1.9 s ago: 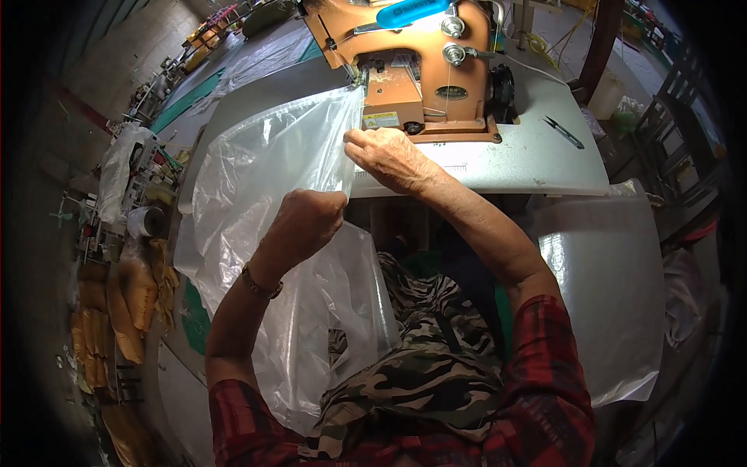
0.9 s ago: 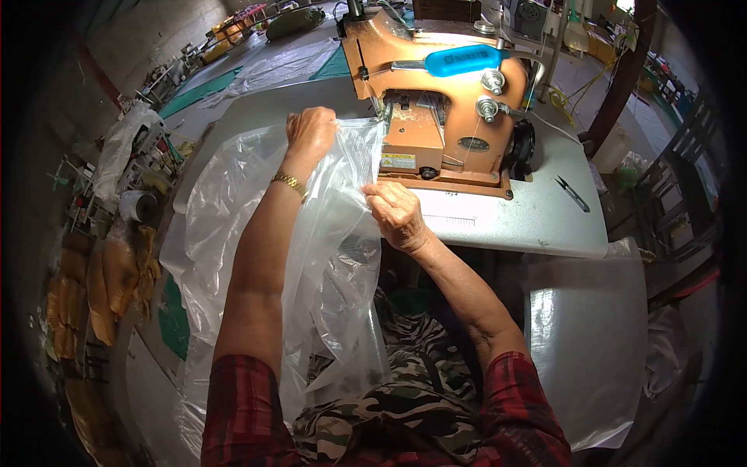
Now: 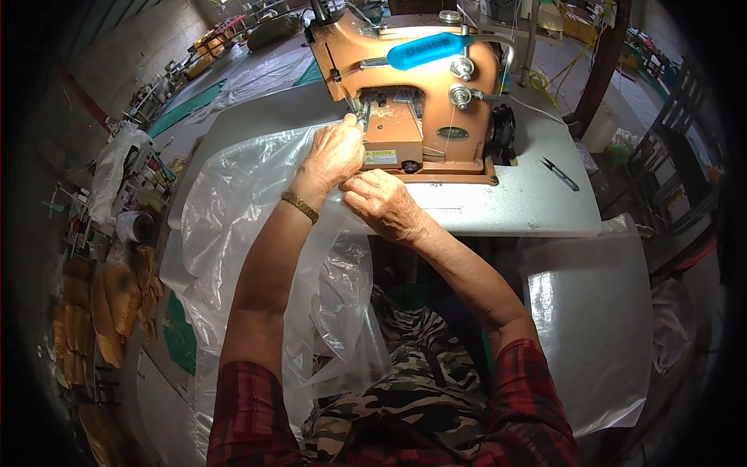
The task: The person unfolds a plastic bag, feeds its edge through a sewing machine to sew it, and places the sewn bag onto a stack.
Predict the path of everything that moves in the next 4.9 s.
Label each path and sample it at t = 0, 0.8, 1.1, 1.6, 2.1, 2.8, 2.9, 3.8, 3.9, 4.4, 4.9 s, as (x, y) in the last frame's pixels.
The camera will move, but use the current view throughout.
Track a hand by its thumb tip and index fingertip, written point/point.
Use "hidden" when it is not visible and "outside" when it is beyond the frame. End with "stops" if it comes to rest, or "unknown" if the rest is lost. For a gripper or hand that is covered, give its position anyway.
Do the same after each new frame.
small metal wrench: (416, 119) (414, 116) (397, 136) (372, 149) (383, 155) (374, 145) (373, 145) (373, 139) stops
right hand: (353, 205)/(354, 199) (414, 130)/(425, 136) (405, 160)/(412, 178) (377, 170)/(377, 197) (384, 182)/(386, 207) (377, 169)/(380, 195) (376, 170)/(379, 194) (370, 155)/(366, 165) (371, 155)/(368, 165) (376, 156)/(379, 165) (375, 155)/(376, 166)

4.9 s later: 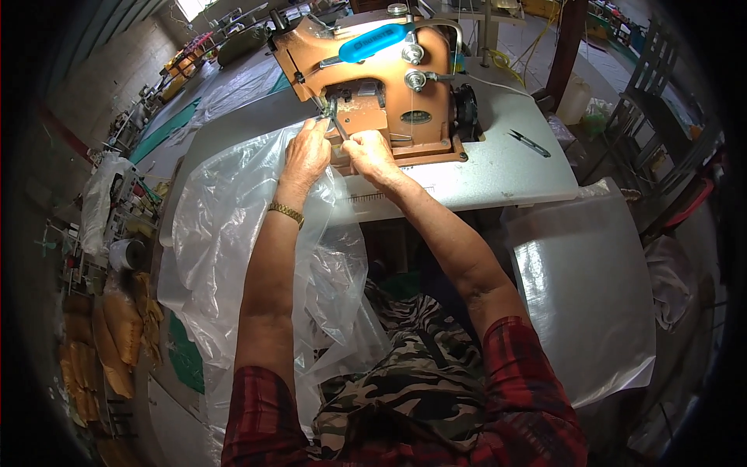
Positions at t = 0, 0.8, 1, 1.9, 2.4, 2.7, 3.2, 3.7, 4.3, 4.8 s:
clear plastic bag: (287, 259) (290, 258) (288, 257) (293, 249) (301, 243) (304, 243) (306, 238) stops
small metal wrench: (340, 131) (341, 131) (339, 132) (339, 146) stops
right hand: (347, 147)/(349, 158) (346, 146)/(348, 159) (342, 144)/(343, 159) (442, 337)/(445, 321) (441, 330)/(446, 319) stops

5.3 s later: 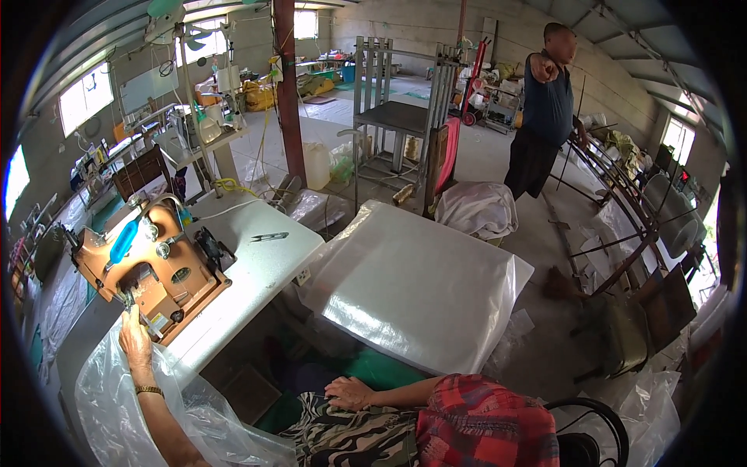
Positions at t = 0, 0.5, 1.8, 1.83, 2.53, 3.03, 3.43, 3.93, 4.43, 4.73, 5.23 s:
right hand: (331, 404)/(329, 396) (330, 404)/(327, 396) (335, 402)/(332, 395) (334, 402)/(332, 395) (348, 385)/(345, 378) (530, 351)/(594, 353) (348, 381)/(340, 369) (340, 407)/(334, 402) stops

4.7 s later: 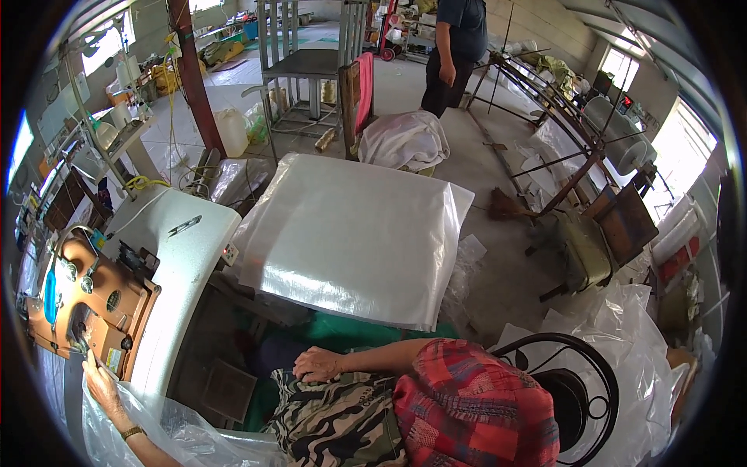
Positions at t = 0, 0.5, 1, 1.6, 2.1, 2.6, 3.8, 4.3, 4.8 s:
right hand: (307, 383)/(300, 378) (307, 383)/(301, 379) (306, 383)/(301, 379) (307, 383)/(300, 379) (306, 366)/(302, 363) (521, 189)/(535, 186) (422, 254)/(437, 248) stops

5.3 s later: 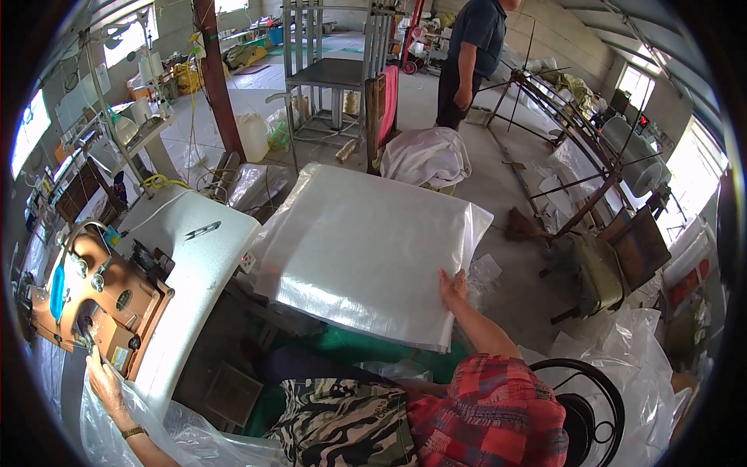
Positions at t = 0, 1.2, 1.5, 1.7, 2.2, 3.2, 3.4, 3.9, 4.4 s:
clear plastic bag: (165, 434) (171, 443) (175, 447) (174, 447) (173, 446) (168, 442) (168, 439) (172, 444) (179, 465)

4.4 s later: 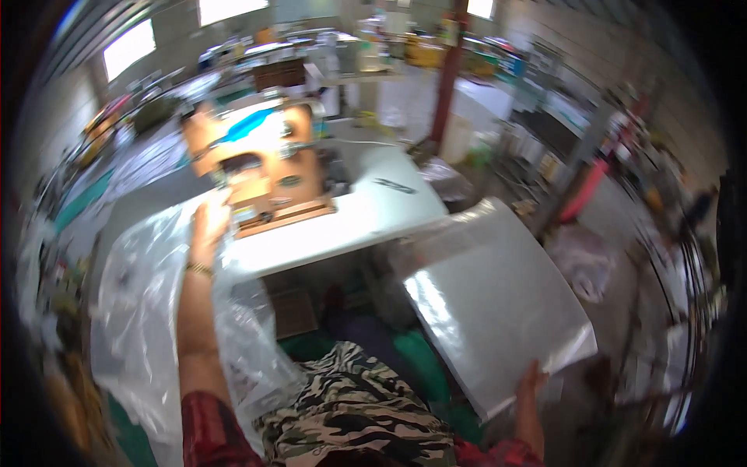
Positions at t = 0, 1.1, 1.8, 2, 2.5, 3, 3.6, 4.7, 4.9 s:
clear plastic bag: (198, 321) (178, 346) (195, 328) (213, 323) (210, 301) (208, 289) stops
left hand: (224, 208)/(228, 193) (230, 208)/(234, 192) (227, 208)/(233, 191) (218, 210)/(225, 193) (213, 204)/(219, 189) (208, 202)/(213, 185) stops
right hand: (536, 360)/(544, 367) (502, 312)/(503, 314) (537, 357)/(539, 360) (537, 364)/(545, 367) (533, 362)/(546, 377) (531, 361)/(540, 373) stops

